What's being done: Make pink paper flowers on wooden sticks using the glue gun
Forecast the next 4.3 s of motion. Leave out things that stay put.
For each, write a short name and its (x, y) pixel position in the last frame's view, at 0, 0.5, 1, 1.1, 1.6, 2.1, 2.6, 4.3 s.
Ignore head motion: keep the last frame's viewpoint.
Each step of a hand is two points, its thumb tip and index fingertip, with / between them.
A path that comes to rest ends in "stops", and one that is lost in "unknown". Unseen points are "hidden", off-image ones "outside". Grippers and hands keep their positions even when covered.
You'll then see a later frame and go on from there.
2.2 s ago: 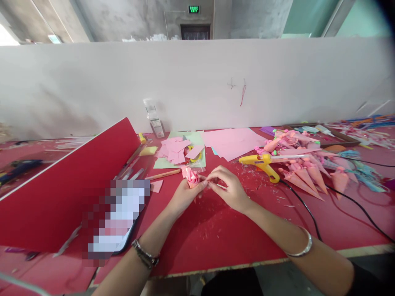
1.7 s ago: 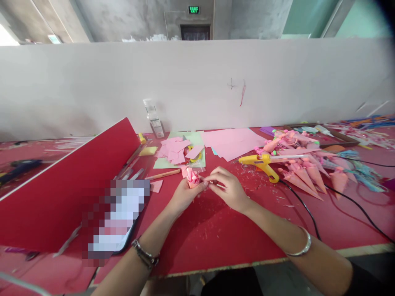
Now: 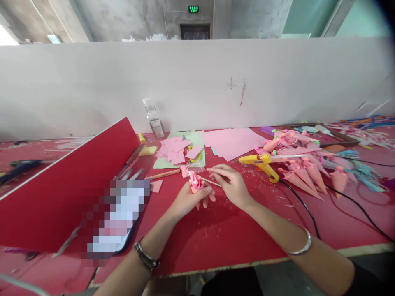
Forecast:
pink paper cone bouquet: (196, 183) (191, 179) (194, 180) (195, 180) (198, 181) (201, 182) (200, 181) (155, 186)
left hand: (213, 187)/(211, 193) (207, 180)/(203, 189) (209, 182)/(206, 190) (209, 183)/(205, 190) (211, 190)/(205, 193) (207, 195)/(206, 194) (209, 192)/(207, 190) (168, 192)/(163, 196)
right hand: (215, 175)/(207, 171) (212, 180)/(204, 178) (208, 189)/(202, 184) (207, 189)/(203, 186) (214, 176)/(212, 176) (211, 182)/(208, 182) (211, 182)/(205, 177) (211, 183)/(206, 183)

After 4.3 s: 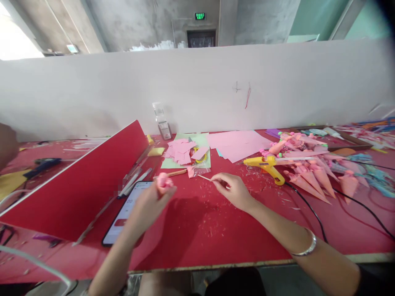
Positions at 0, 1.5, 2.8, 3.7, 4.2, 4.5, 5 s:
pink paper cone bouquet: (164, 183) (197, 172) (198, 171) (200, 171) (199, 170) (201, 169) (213, 165)
thin wooden stick: (213, 182) (214, 177) (215, 173) (212, 174) (215, 176) (236, 184) (236, 184)
left hand: (175, 189)/(171, 194) (214, 180)/(214, 187) (212, 180)/(211, 187) (212, 181)/(211, 177) (209, 176)/(212, 181) (208, 175)/(209, 175) (213, 179)/(213, 173)
right hand: (216, 183)/(211, 183) (216, 181)/(210, 179) (217, 178)/(214, 181) (220, 177)/(213, 174) (218, 181)/(208, 173) (210, 188)/(205, 186) (214, 179)/(211, 179)

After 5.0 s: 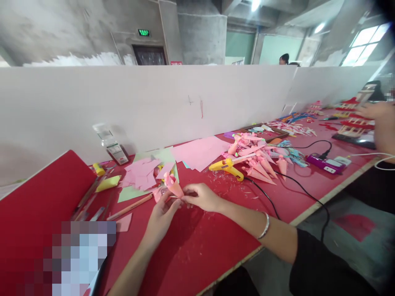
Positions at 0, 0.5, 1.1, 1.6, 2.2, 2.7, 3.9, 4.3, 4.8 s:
pink paper cone bouquet: (175, 187) (272, 150) (281, 165) (281, 170) stops
thin wooden stick: (197, 202) (197, 202) (197, 202) (197, 202) (174, 219) (176, 224) stops
pink paper sheet: (200, 152) (200, 152) (200, 152) (200, 152) (200, 152) (200, 152) (143, 133) (176, 166) (177, 178)
left hand: (182, 199)/(181, 192) (180, 200)/(182, 194) (179, 200)/(179, 192) (186, 214)/(189, 201) (184, 215)/(188, 210) (185, 217)/(192, 209) (184, 209)/(183, 195) (163, 200)/(168, 191) (156, 195)/(161, 192)
right hand: (183, 198)/(180, 198) (262, 171)/(260, 173) (274, 170)/(275, 173) unknown

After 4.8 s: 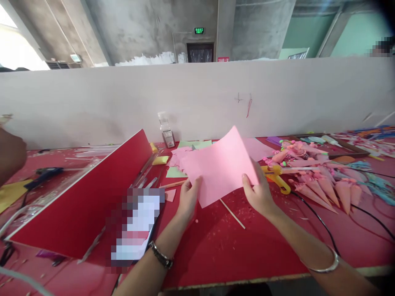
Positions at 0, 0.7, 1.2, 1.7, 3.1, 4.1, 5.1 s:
pink paper sheet: (219, 169) (213, 180) (221, 186) (221, 184) (224, 182) (221, 213) (236, 256)
left hand: (201, 178)/(203, 177) (208, 181)/(209, 189) (222, 194)/(224, 193) (225, 196)/(226, 202) (188, 200)/(185, 182) (229, 229)/(235, 236) unknown
right hand: (244, 176)/(242, 158) (233, 189)/(231, 166) (233, 183)/(226, 178) (232, 185)/(227, 179) (230, 187)/(225, 183) (232, 221)/(226, 216) (243, 217)/(259, 228)

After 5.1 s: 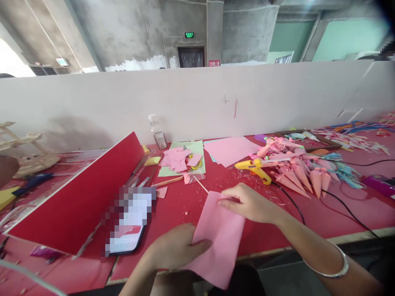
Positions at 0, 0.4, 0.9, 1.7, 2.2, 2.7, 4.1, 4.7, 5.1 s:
pink paper sheet: (217, 238) (215, 244) (215, 229) (216, 228) (217, 220) (214, 224) (220, 222) (219, 225) (219, 225)
right hand: (221, 203)/(236, 212) (224, 212)/(234, 224) (228, 205)/(230, 210) (235, 206)/(235, 208) (238, 207)/(237, 210) (235, 227)/(223, 218) (252, 249)/(242, 237) (261, 240)/(252, 232) (255, 233)/(247, 220)

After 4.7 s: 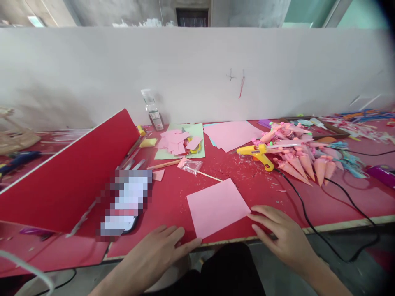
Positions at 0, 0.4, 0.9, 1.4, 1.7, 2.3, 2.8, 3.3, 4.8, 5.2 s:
small clear plastic bag with pink pieces: (190, 166) (190, 166) (190, 166) (196, 166) (192, 169) (198, 167) (197, 165) (199, 160) (207, 161) (206, 160)
left hand: (170, 245)/(201, 241) (189, 226)/(208, 216) (206, 178)/(209, 173) (193, 176)/(199, 162) (197, 179)/(196, 166) (208, 178)/(206, 163) (207, 174)/(203, 158) (202, 170)/(200, 160) (202, 165)/(199, 170) (204, 166)/(199, 174)
right hand: (258, 224)/(249, 216) (254, 218)/(246, 205) (212, 184)/(208, 185) (208, 160)/(206, 158) (206, 166)/(204, 165) (204, 167)/(203, 167) (207, 164)/(200, 165) (213, 158)/(210, 158) (205, 167)/(203, 171) (206, 166)/(202, 168)

